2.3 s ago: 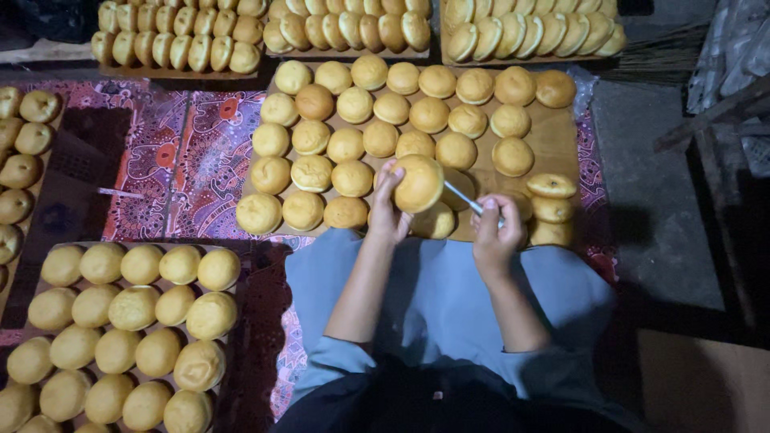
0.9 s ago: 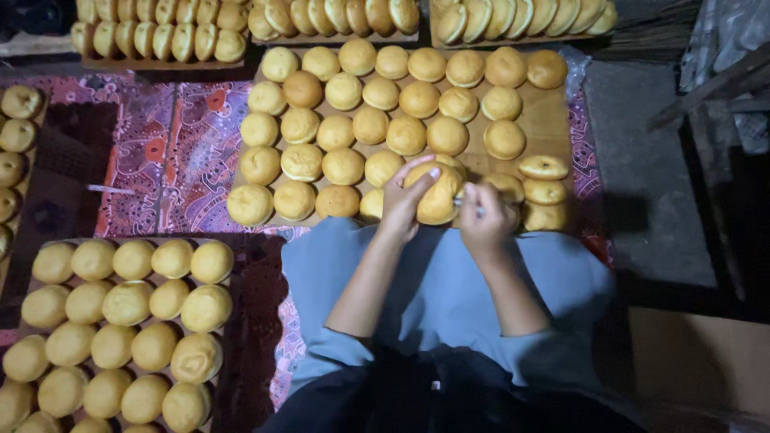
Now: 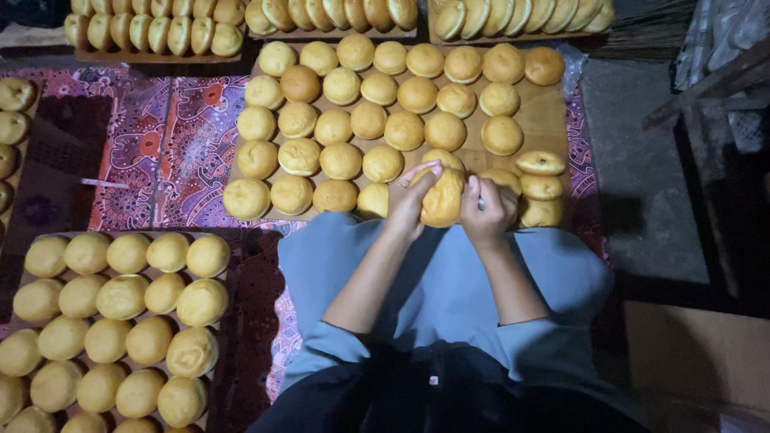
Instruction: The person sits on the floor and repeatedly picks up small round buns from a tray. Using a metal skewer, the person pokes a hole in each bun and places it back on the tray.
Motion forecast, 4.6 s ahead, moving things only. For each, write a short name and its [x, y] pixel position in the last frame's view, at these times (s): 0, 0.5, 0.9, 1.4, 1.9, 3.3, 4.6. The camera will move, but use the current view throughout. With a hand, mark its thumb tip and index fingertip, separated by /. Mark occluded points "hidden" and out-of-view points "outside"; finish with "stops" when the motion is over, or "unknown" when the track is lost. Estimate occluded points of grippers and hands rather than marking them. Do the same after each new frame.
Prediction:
metal skewer: [478, 200] [476, 202] [483, 204] [487, 202] [478, 208] [521, 177] [577, 178]
round golden bun: [440, 197] [438, 200] [444, 197] [447, 200] [437, 211] [467, 208] [537, 142]
left hand: [437, 172]/[441, 164] [441, 175]/[446, 165] [440, 170]/[442, 161] [451, 178]/[453, 168] [445, 186]/[450, 175] [454, 240]/[479, 189] [474, 139]/[461, 130]
right hand: [475, 176]/[473, 188] [464, 181]/[462, 190] [479, 180]/[474, 189] [479, 179]/[477, 193] [459, 191]/[460, 206] [535, 178]/[527, 174] [595, 180]/[588, 189]

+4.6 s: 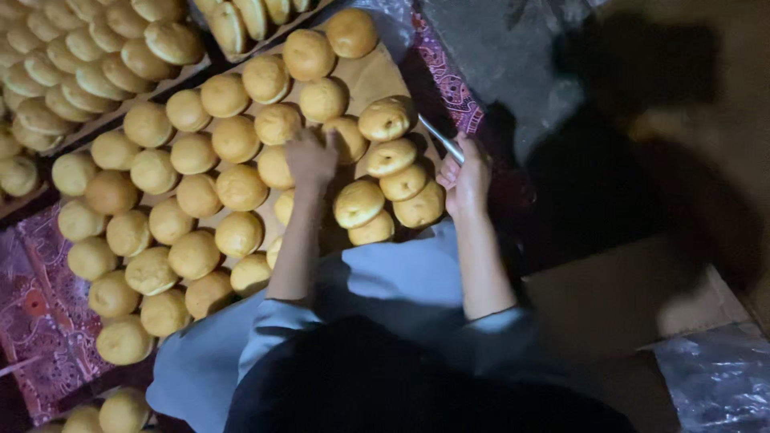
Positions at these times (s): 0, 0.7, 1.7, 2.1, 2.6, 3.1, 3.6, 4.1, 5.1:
metal skewer: [443, 141] [338, 179] [283, 286] [307, 290] [306, 290] [308, 285] [327, 267] [317, 280] [308, 278]
round golden bun: [345, 140] [235, 221] [204, 309] [246, 307] [248, 310] [257, 300] [268, 295] [260, 312] [273, 294]
left hand: [333, 131]/[316, 126] [220, 199]/[220, 183] [212, 276]/[207, 252] [267, 275]/[262, 254] [268, 272]/[268, 254] [266, 258]/[261, 243] [277, 253]/[276, 241] [276, 266]/[283, 249] [267, 253]/[273, 241]
right hand: [462, 135]/[458, 149] [348, 181]/[348, 180] [295, 281]/[299, 281] [284, 278]/[296, 280] [283, 277]/[294, 282] [286, 275]/[293, 277] [301, 253]/[309, 260] [294, 270]/[304, 276] [300, 259]/[301, 260]

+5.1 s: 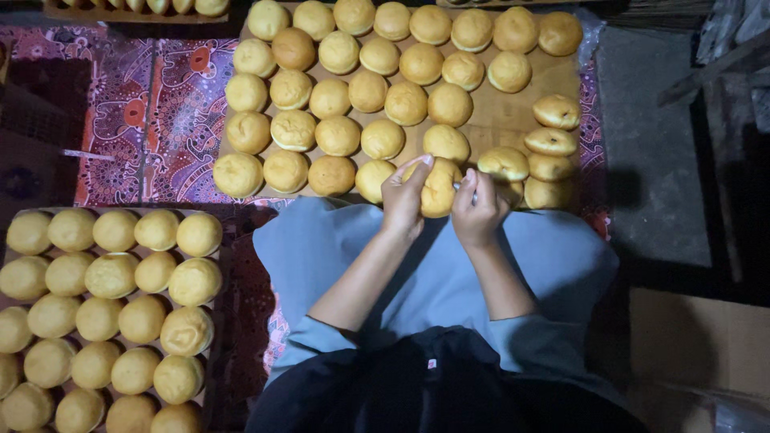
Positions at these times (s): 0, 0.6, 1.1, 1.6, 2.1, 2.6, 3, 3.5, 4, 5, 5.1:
metal skewer: [466, 191] [470, 197] [506, 179] [554, 178] [554, 173] [502, 164] [451, 184] [436, 195] [447, 198] [455, 202] [454, 203]
round golden bun: [437, 188] [438, 195] [495, 170] [498, 140] [491, 134] stops
round golden bun: [509, 71] [509, 71] [509, 71] [509, 71] [509, 71] [448, 133] [393, 170] [393, 173] [417, 187] [417, 201] [418, 199]
left hand: [427, 160]/[430, 155] [437, 168]/[441, 163] [487, 207]/[486, 147] [466, 158]/[498, 138] [484, 75]/[470, 50] [436, 129]/[433, 96] [369, 153]/[378, 145] [391, 159]/[391, 141] [416, 163]/[422, 155] [424, 174]/[431, 172] [423, 171]/[429, 170]
right hand: [472, 171]/[467, 174] [457, 176]/[459, 188] [511, 160]/[511, 165] [584, 166]/[568, 181] [579, 162]/[566, 177] [509, 165]/[509, 165] [464, 185]/[465, 187] [447, 186]/[453, 192] [451, 180]/[449, 184] [439, 183]/[437, 188] [440, 180]/[441, 188]

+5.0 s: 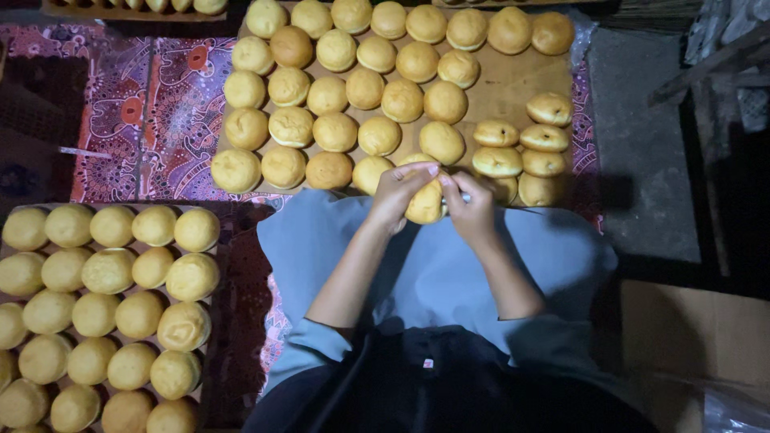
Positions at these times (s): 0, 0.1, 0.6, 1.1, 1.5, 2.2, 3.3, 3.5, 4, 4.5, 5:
metal skewer: [462, 197] [461, 198] [455, 200] [460, 197] [484, 185] [541, 167] [549, 148] [554, 149] [562, 148] [558, 149] [565, 130]
round golden bun: [550, 109] [550, 109] [550, 109] [550, 109] [550, 109] [550, 109] [550, 109] [533, 106] [541, 104] stops
round golden bun: [423, 197] [425, 196] [420, 204] [429, 195] [454, 188] [461, 176] [494, 103] stops
round orange-brown bun: [552, 32] [552, 32] [552, 32] [552, 32] [552, 32] [552, 32] [552, 32] [552, 32] [525, 41] [530, 44] [524, 50]
left hand: [431, 171]/[437, 169] [430, 168]/[435, 168] [426, 173]/[431, 166] [425, 168]/[431, 168] [466, 217]/[454, 162] [455, 203]/[462, 152] [500, 113]/[500, 85] [520, 128]/[519, 115] [528, 48]/[512, 23] [526, 69]/[514, 16] [526, 62]/[510, 24]
right hand: [446, 179]/[444, 185] [447, 176]/[448, 185] [436, 182]/[435, 194] [455, 173]/[454, 180] [475, 169]/[475, 178] [565, 150]/[556, 165] [572, 144]/[562, 151] [576, 144]/[567, 153] [583, 146]/[574, 154] [579, 149]/[572, 155] [583, 137]/[572, 139]

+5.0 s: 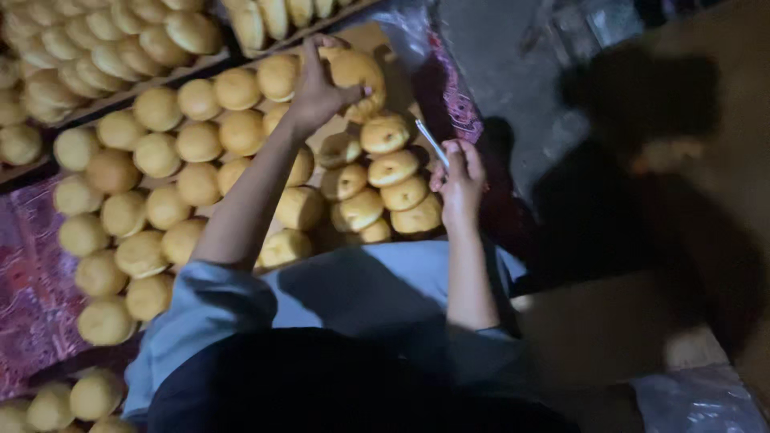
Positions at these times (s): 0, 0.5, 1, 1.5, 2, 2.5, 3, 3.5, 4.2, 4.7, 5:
metal skewer: [433, 144] [339, 226] [319, 260] [310, 271] [331, 279] [339, 260] [343, 261] [344, 261] [336, 266] [345, 259] [347, 259]
round orange-brown bun: [355, 82] [252, 248] [244, 279] [247, 280] [271, 299] [264, 306] [288, 287] [291, 297] [295, 280] [299, 282] [296, 294]
left hand: [366, 90]/[337, 53] [240, 229]/[236, 224] [233, 246]/[238, 225] [251, 244]/[250, 224] [291, 255]/[291, 237] [284, 259]/[281, 240] [284, 247]/[295, 231] [290, 245]/[303, 232] [282, 242]/[295, 228] [294, 242]/[304, 231] [296, 244]/[306, 233]
right hand: [453, 147]/[445, 150] [351, 227]/[352, 225] [331, 250]/[332, 256] [319, 263]/[328, 268] [316, 266]/[326, 273] [321, 244]/[335, 259] [331, 242]/[337, 246] [319, 252]/[329, 262] [327, 247]/[331, 253] [325, 242]/[331, 248] [321, 251]/[332, 262]

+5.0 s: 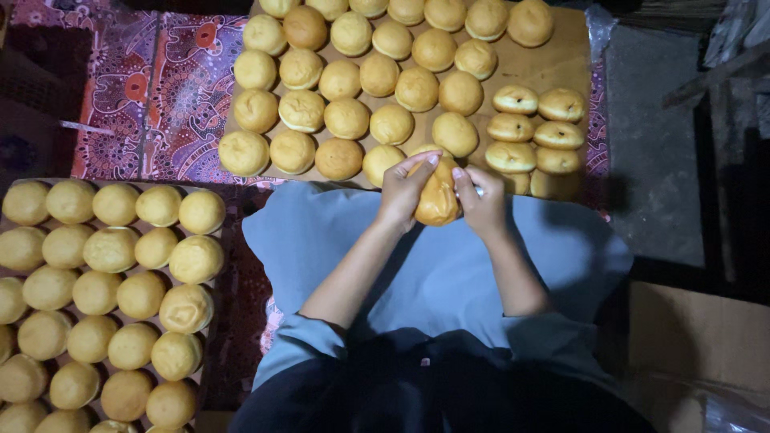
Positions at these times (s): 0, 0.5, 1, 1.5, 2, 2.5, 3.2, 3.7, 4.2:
metal skewer: [474, 190] [472, 195] [479, 197] [490, 190] [496, 186] [504, 187] [493, 184] [484, 189] [480, 188]
round orange-brown bun: [437, 192] [435, 195] [442, 191] [447, 187] [457, 179] [457, 175] [460, 178] [455, 171] [454, 172]
left hand: [434, 159]/[441, 155] [438, 161]/[448, 157] [434, 157]/[446, 154] [439, 158]/[444, 151] [463, 210]/[461, 143] [454, 201]/[468, 145] [470, 211]/[464, 146] [455, 198]/[460, 138] [453, 199]/[460, 139]
right hand: [456, 173]/[455, 188] [456, 175]/[454, 187] [474, 168]/[469, 183] [489, 162]/[483, 168] [518, 168]/[516, 178] [517, 182]/[527, 180] [500, 182]/[510, 178] [488, 186]/[499, 186] [482, 187]/[491, 186]

